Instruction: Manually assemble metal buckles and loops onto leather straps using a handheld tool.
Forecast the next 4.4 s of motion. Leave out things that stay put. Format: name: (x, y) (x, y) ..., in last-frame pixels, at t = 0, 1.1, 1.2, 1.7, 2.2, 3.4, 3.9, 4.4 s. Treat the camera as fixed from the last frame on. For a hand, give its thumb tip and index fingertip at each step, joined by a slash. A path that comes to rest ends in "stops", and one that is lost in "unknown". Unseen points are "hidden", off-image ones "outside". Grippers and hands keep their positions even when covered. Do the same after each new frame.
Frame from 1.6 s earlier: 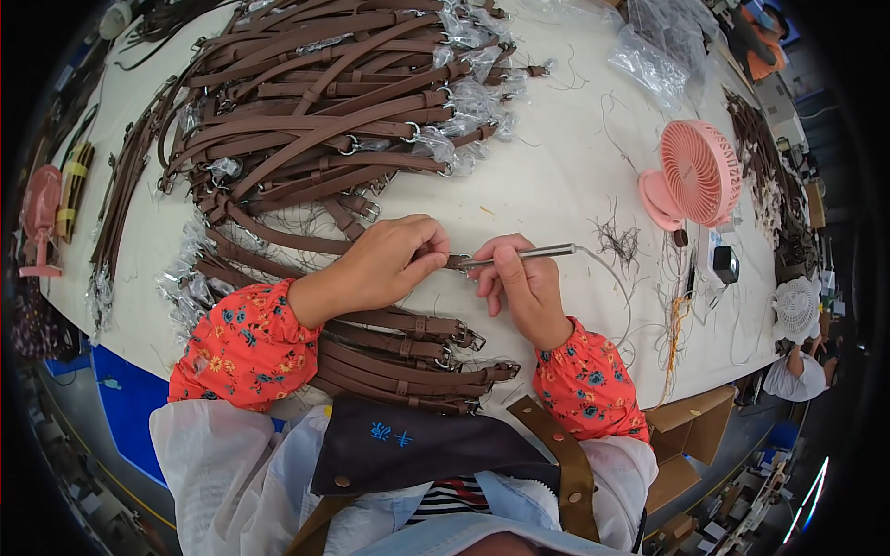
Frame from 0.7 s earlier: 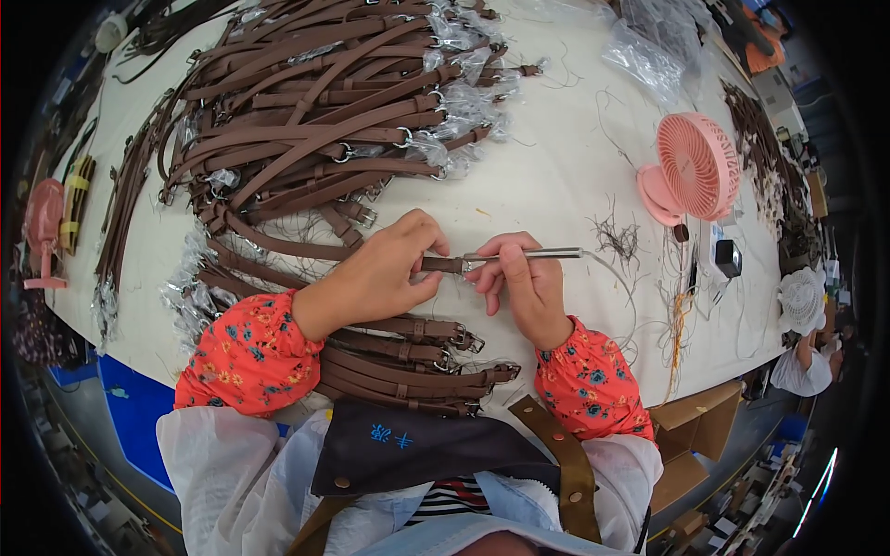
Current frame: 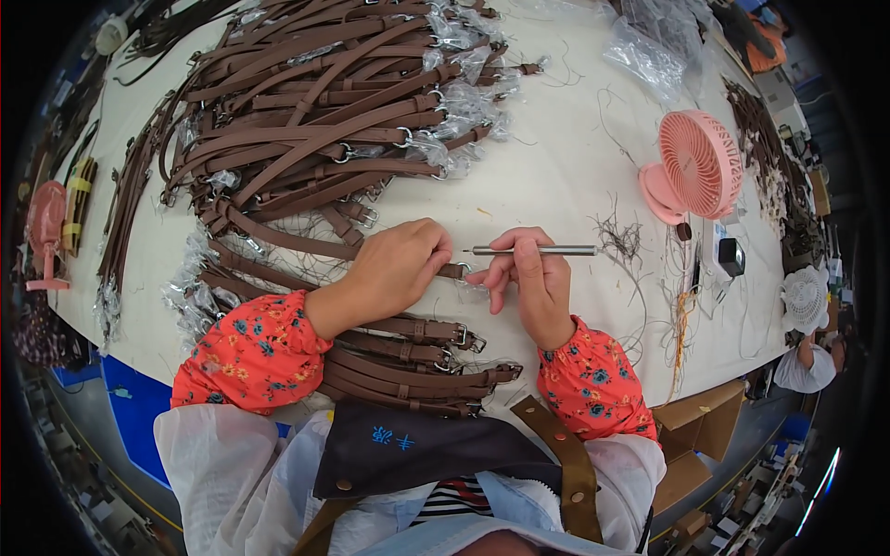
corded metal pen tool: (534, 250) (520, 253) (520, 252) (518, 253) (517, 252) (529, 252) (517, 260) (514, 262)
brown leather strap with clasp: (323, 247) (324, 248) (325, 248) (325, 249) (326, 248) (307, 277) stops
left hand: (443, 260)/(439, 250) (438, 258)/(433, 251) (437, 258)/(433, 251) (438, 260)/(434, 252) (437, 259)/(432, 253) (426, 276)/(426, 268) stops
right hand: (526, 239)/(494, 249) (504, 242)/(479, 263) (503, 242)/(479, 262) (502, 244)/(474, 264) (502, 243)/(474, 264) (521, 241)/(490, 246) (497, 254)/(475, 273) (493, 254)/(471, 282)

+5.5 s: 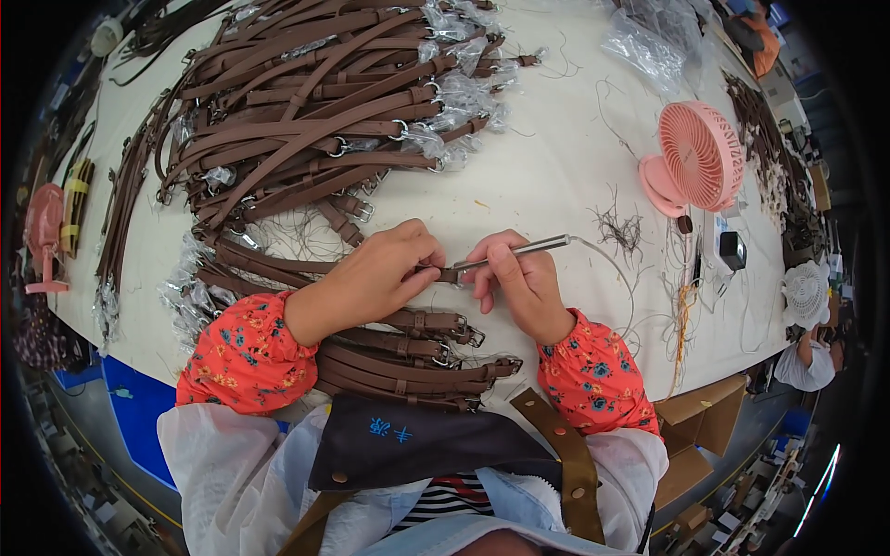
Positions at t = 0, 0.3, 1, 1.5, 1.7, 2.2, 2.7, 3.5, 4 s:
corded metal pen tool: (515, 252) (513, 252) (513, 253) (518, 258) (504, 271) (520, 265) (546, 248) (534, 244) (542, 272)
brown leather strap with clasp: (313, 268) (315, 267) (316, 267) (290, 272) (265, 271) (378, 294) (378, 294) (378, 294) hidden
left hand: (432, 274)/(432, 262) (429, 270)/(429, 264) (428, 276)/(426, 272) (426, 296)/(428, 289) (421, 313)/(427, 308) (354, 170)/(355, 123) (410, 256)/(435, 188) (401, 235)/(415, 212) (413, 280)/(421, 271)
right hand: (495, 246)/(474, 262) (493, 244)/(469, 265) (493, 244)/(469, 265) (493, 248)/(483, 250) (481, 263)/(471, 260) (499, 254)/(484, 247) (521, 229)/(519, 213) (517, 225)/(504, 207) (510, 265)/(506, 247)

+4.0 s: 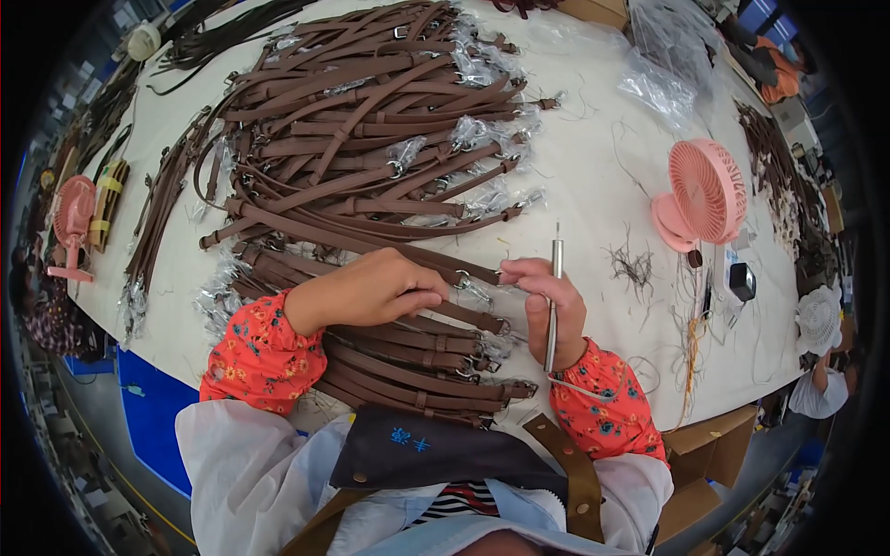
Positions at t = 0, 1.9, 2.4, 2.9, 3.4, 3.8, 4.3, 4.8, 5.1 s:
corded metal pen tool: (555, 303) (561, 277) (544, 282) (542, 282) (544, 281) (539, 282) (537, 282) (550, 275) (555, 273)
brown leather strap with clasp: (323, 271) (355, 268) stops
left hand: (436, 307)/(444, 300) (461, 292)/(459, 286) (457, 301)/(455, 293) (458, 302)/(454, 294) (458, 316)/(461, 299) (459, 299)/(457, 289) unknown
right hand: (526, 295)/(523, 279) (545, 266)/(518, 263) (520, 274)/(499, 289) (517, 273)/(497, 291) (520, 272)/(499, 291) (516, 275)/(500, 310) (513, 275)/(500, 314) (533, 264)/(505, 287) (540, 262)/(509, 276)

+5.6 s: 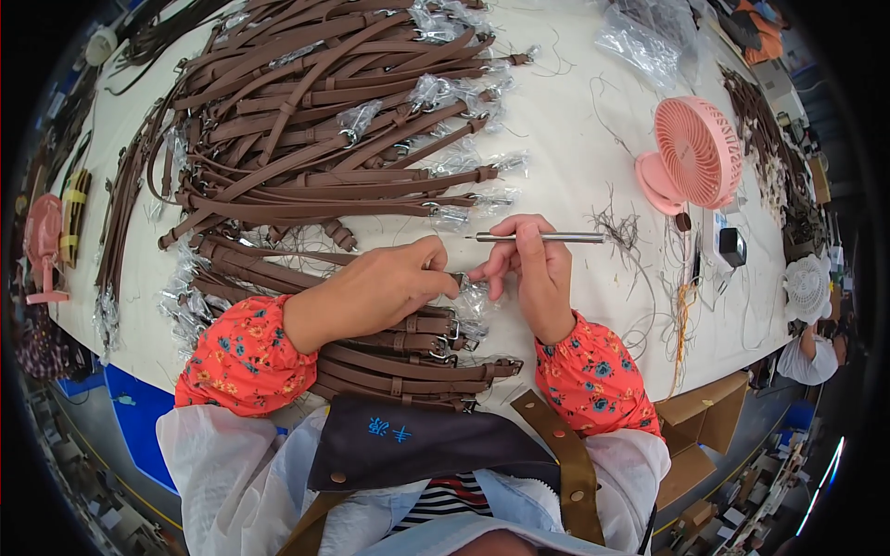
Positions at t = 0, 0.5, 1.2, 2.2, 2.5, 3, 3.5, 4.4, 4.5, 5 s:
corded metal pen tool: (540, 236) (516, 252) (511, 254) (523, 240) (517, 245) (514, 246) (528, 247) (545, 251) (540, 250) (535, 242)
brown leather strap with clasp: (327, 210) (327, 210) (327, 210) (327, 210) (327, 210) (327, 210) (327, 210) (317, 253) stops
brown leather strap with clasp: (334, 200) (334, 200) (334, 200) (334, 200) (334, 200) (334, 200) (334, 200) (342, 217) stops
left hand: (426, 298)/(445, 291) (433, 275)/(430, 267) (433, 282)/(430, 274) (426, 290)/(428, 283) (428, 262)/(425, 257) (431, 263)/(426, 257) (431, 268)/(432, 264) (427, 279)/(436, 270) (423, 263)/(433, 254) (433, 279)/(441, 270)
right hand: (528, 223)/(494, 232) (493, 244)/(482, 292) (483, 252)/(471, 288) (508, 228)/(481, 249) (494, 237)/(479, 284) (489, 241)/(470, 267) (509, 235)/(483, 260) (523, 240)/(498, 228) (520, 239)/(493, 230) (517, 231)/(487, 233)

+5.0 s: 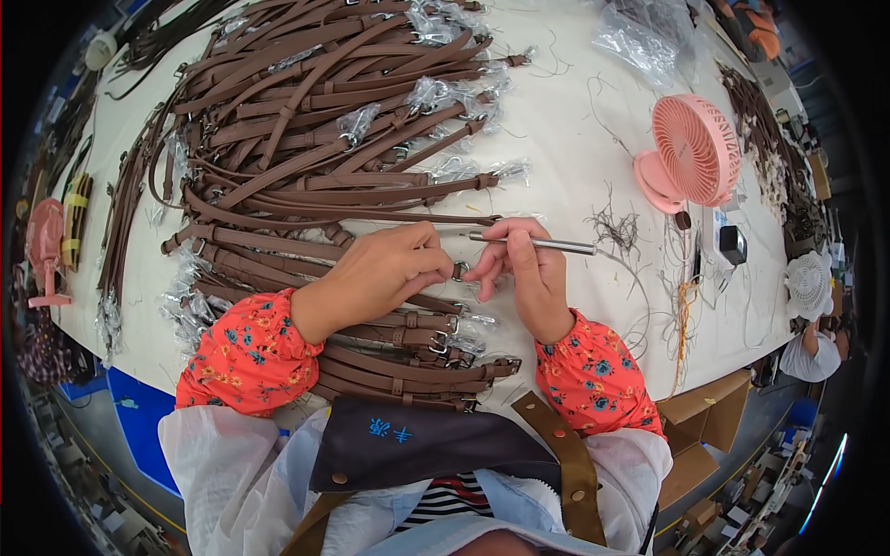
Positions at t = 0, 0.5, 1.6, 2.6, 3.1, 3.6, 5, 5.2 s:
corded metal pen tool: (534, 243) (515, 250) (517, 248) (514, 250) (511, 251) (518, 250) (531, 243) (512, 255)
left hand: (433, 281)/(441, 272) (428, 266)/(421, 258) (427, 276)/(422, 266) (429, 273)/(425, 263) (429, 272)/(423, 262) (425, 261)/(422, 244) (436, 275)/(440, 269) (430, 268)/(427, 263)
right hand: (516, 232)/(487, 235) (493, 242)/(470, 271) (497, 236)/(478, 282) (490, 242)/(478, 288) (487, 242)/(479, 294) (494, 242)/(471, 265) (527, 229)/(490, 252) (489, 246)/(469, 279)

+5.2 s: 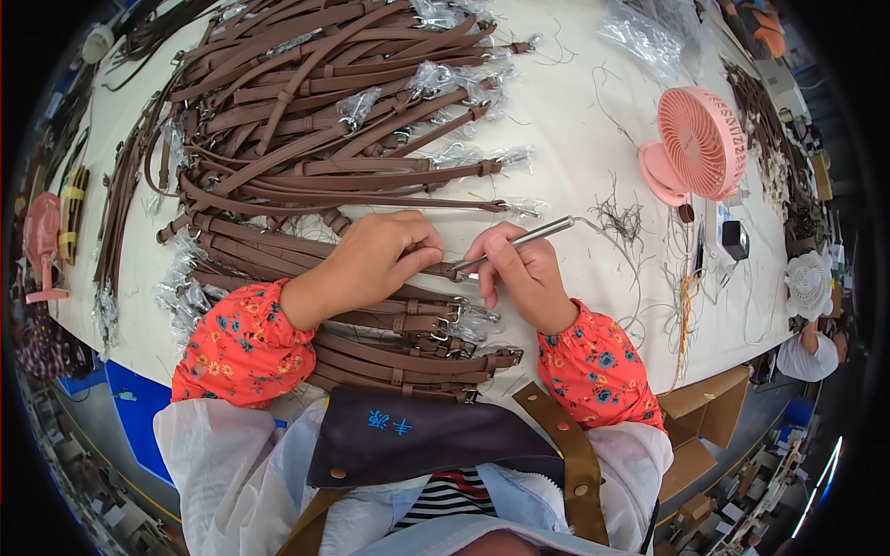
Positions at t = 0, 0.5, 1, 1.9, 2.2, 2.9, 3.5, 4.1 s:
corded metal pen tool: (516, 243) (510, 246) (514, 243) (514, 243) (552, 239) (493, 255) (543, 221) (521, 236)
brown leather strap with clasp: (314, 249) (312, 247) (313, 247) (312, 247) (310, 253) (300, 262) stops
brown leather strap with clasp: (341, 200) (341, 200) (341, 200) (341, 200) (341, 200) (314, 219) (327, 216) (324, 217)
left hand: (431, 255)/(429, 250) (437, 258)/(429, 254) (436, 259)/(428, 253) (434, 260)/(427, 256) (427, 285)/(433, 278) (423, 275)/(429, 257) (437, 271)/(447, 250) (432, 253)/(425, 245)
right hand: (492, 234)/(471, 267) (483, 243)/(467, 269) (487, 238)/(469, 258) (486, 238)/(466, 257) (528, 227)/(514, 211) (464, 260)/(465, 241) (537, 211)/(505, 212) (501, 228)/(475, 247)

